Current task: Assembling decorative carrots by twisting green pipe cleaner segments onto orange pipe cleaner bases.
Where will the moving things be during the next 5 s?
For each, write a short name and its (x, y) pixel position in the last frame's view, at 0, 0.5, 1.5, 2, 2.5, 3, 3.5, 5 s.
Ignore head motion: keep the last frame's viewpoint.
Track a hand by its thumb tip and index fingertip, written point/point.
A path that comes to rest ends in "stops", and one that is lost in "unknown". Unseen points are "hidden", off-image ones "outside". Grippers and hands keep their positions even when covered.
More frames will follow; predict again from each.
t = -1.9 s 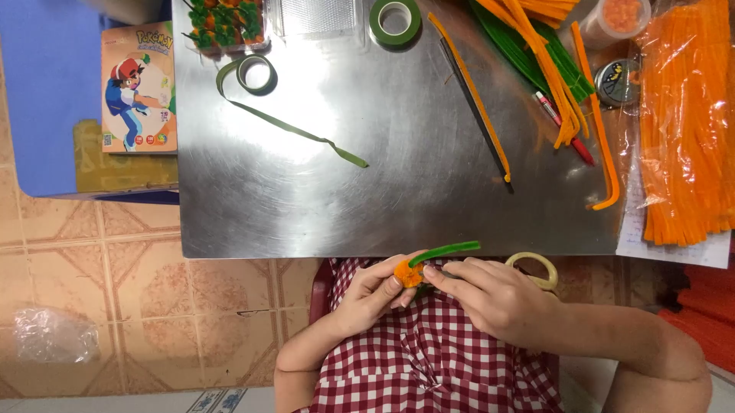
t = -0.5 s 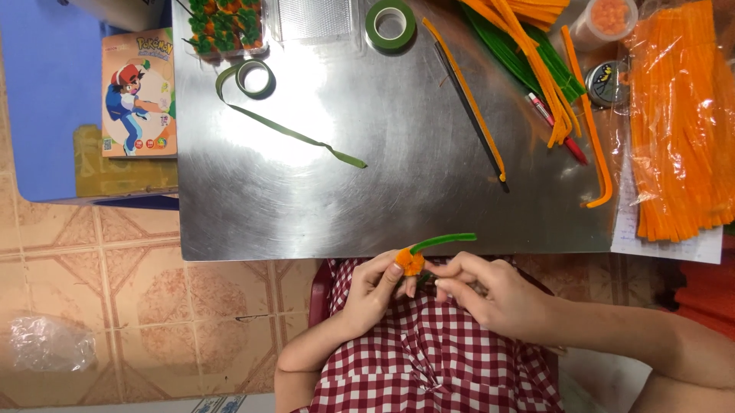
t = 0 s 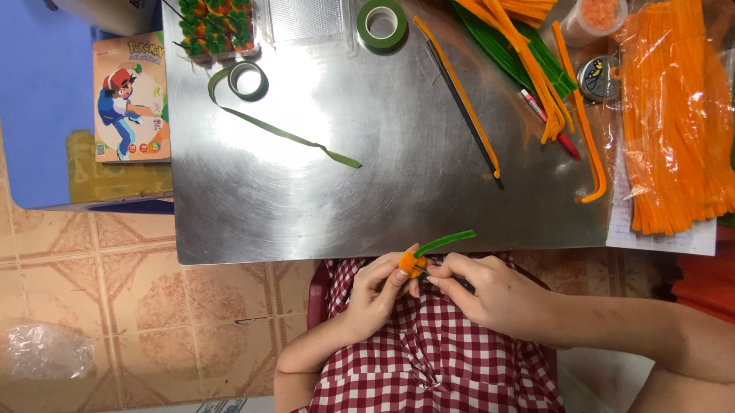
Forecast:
orange pipe cleaner carrot with green stem: (412, 264) (409, 254) (382, 264) (391, 258) (397, 261) (402, 267) (399, 272) (383, 236)
cream-handled scissors: hidden (504, 278) (458, 159) (446, 165) stops
left hand: (407, 272)/(423, 251) (408, 265)/(413, 241) (368, 263)/(362, 238) (370, 260)/(379, 246) (385, 265)/(388, 254) (388, 267)/(395, 278) (383, 275)/(392, 285) (384, 245)/(394, 230)
right hand: (435, 284)/(438, 284) (435, 267)/(424, 261) (406, 143)/(412, 148) (409, 225)/(388, 212) (397, 270)/(387, 254) (407, 247)/(403, 247) (412, 251)/(410, 255) (392, 247)/(394, 233)

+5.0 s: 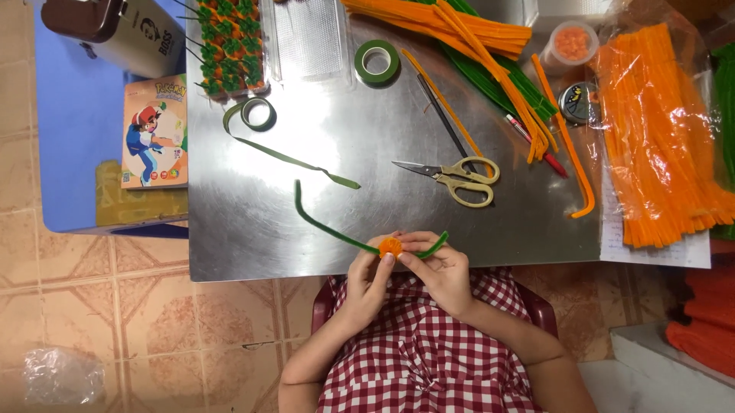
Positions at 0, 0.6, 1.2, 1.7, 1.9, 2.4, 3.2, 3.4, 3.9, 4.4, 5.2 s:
orange pipe cleaner carrot with green stem: (390, 248) (395, 255) (391, 245) (411, 289) (410, 287) (408, 279) (399, 251) (404, 252) (408, 259) (409, 261) (408, 266)
left hand: (391, 255)/(400, 241) (400, 260)/(398, 273) (378, 245)/(384, 232) (397, 290)/(399, 277) (401, 293)/(396, 281) (401, 277)/(411, 262) (409, 264)/(410, 246) (412, 263)/(409, 238) (413, 274)/(412, 247) (414, 274)/(413, 250) (415, 278)/(408, 252)
right hand: (399, 257)/(400, 245) (415, 273)/(403, 271) (401, 258)/(397, 236) (421, 293)/(420, 277) (419, 293)/(418, 277) (419, 279)/(416, 264) (401, 254)/(404, 253) (405, 248)/(410, 247) (409, 266)/(410, 262) (413, 254)/(411, 255) (428, 277)/(420, 259)

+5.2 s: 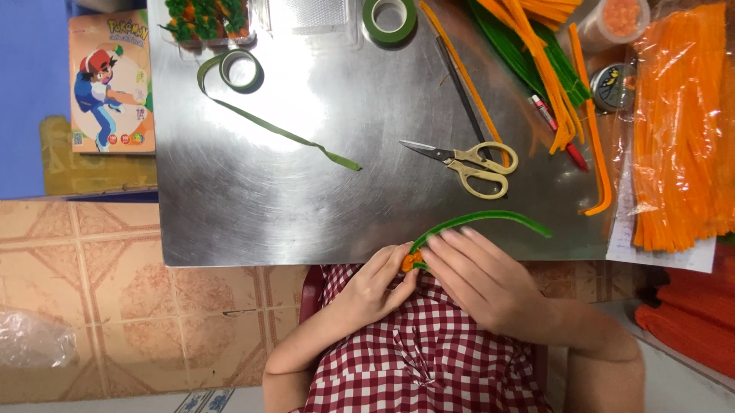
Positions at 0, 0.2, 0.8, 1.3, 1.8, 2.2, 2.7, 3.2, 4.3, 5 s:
orange pipe cleaner carrot with green stem: (412, 259) (409, 259) (405, 258) (399, 252) (399, 250) (402, 256) (412, 264) (425, 256) (397, 208) (391, 113)
left hand: (417, 270)/(412, 243) (416, 265)/(411, 240) (403, 258)/(427, 260) (385, 241)/(409, 255) (391, 245)/(412, 249) (401, 259)/(409, 250) (412, 232)/(411, 242) (411, 286)/(421, 262) (394, 210)/(402, 193) (384, 107)/(390, 106)
right hand: (437, 275)/(428, 256) (420, 249)/(411, 239) (419, 262)/(413, 256) (403, 272)/(403, 262) (411, 261)/(403, 251) (409, 266)/(405, 262) (416, 263)/(407, 257) (419, 265)/(418, 269) (413, 225)/(406, 221) (396, 114)/(393, 102)

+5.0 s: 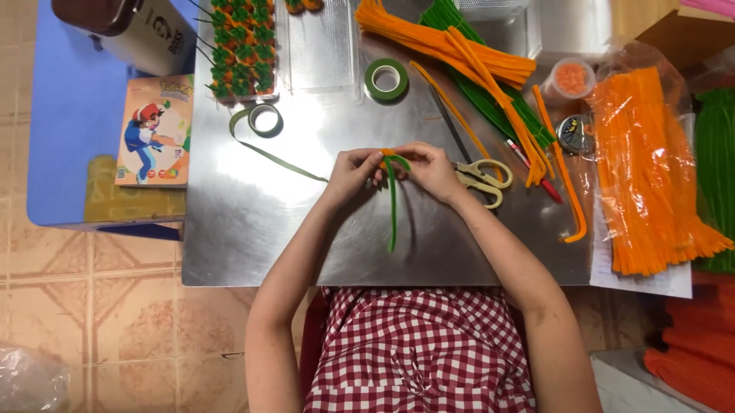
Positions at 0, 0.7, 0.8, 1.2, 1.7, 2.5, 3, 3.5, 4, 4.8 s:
left hand: (383, 152)/(389, 152) (382, 154)/(386, 148) (384, 155)/(388, 150) (386, 158)/(386, 144) (386, 158)/(384, 139) (395, 163)/(396, 178) (395, 162)/(394, 173) (401, 171)/(397, 176) (394, 176)/(394, 165) (394, 171)/(393, 172)
right hand: (393, 158)/(391, 148) (387, 170)/(385, 144) (382, 173)/(381, 144) (389, 170)/(389, 158) (389, 164)/(387, 160) (396, 165)/(396, 163) (405, 159)/(396, 166) (407, 165)/(396, 174) (402, 168)/(398, 170) (399, 167)/(400, 168)

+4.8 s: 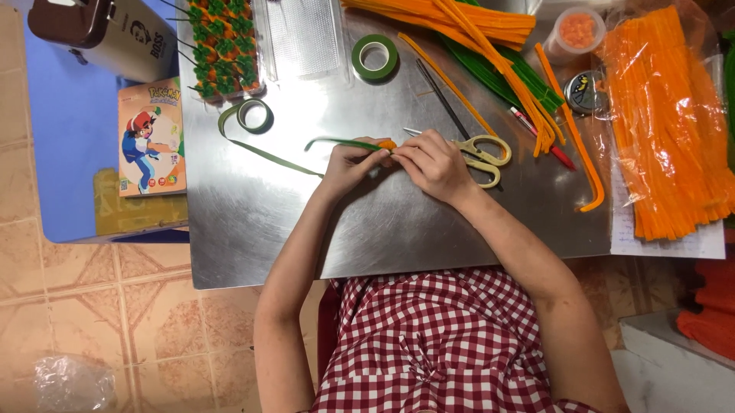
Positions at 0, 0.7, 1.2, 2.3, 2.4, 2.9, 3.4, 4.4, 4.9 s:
left hand: (392, 154)/(391, 156) (400, 157)/(398, 139) (392, 171)/(393, 171) (399, 161)/(399, 145) (395, 167)/(398, 158) (385, 147)/(385, 136) (384, 146)/(386, 135) (390, 157)/(392, 137) (391, 157)/(394, 138)
right hand: (396, 151)/(397, 151) (398, 150)/(399, 149) (399, 170)/(397, 167) (392, 146)/(393, 140) (401, 138)/(400, 132) (390, 156)/(390, 147) (397, 149)/(391, 150) (400, 155)/(398, 149) (396, 147)/(416, 152)

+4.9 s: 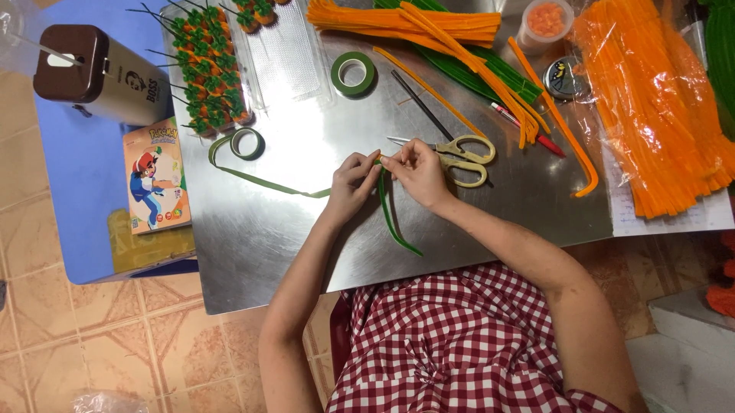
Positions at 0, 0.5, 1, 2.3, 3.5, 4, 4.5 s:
orange pipe cleaner carrot with green stem: (379, 162) (377, 169) (389, 198) (406, 195) (388, 172) (384, 166) (382, 164)
left hand: (379, 167)/(379, 148) (383, 174)/(385, 156) (396, 201)/(404, 188) (411, 199)/(414, 184) (382, 166)/(383, 167) (386, 172)/(381, 155) (382, 165)/(383, 154)
right hand: (383, 157)/(403, 159) (382, 163)/(378, 154) (407, 198)/(402, 193) (414, 205)/(421, 199) (390, 177)/(388, 158) (396, 171)/(395, 164) (392, 173)/(389, 168)

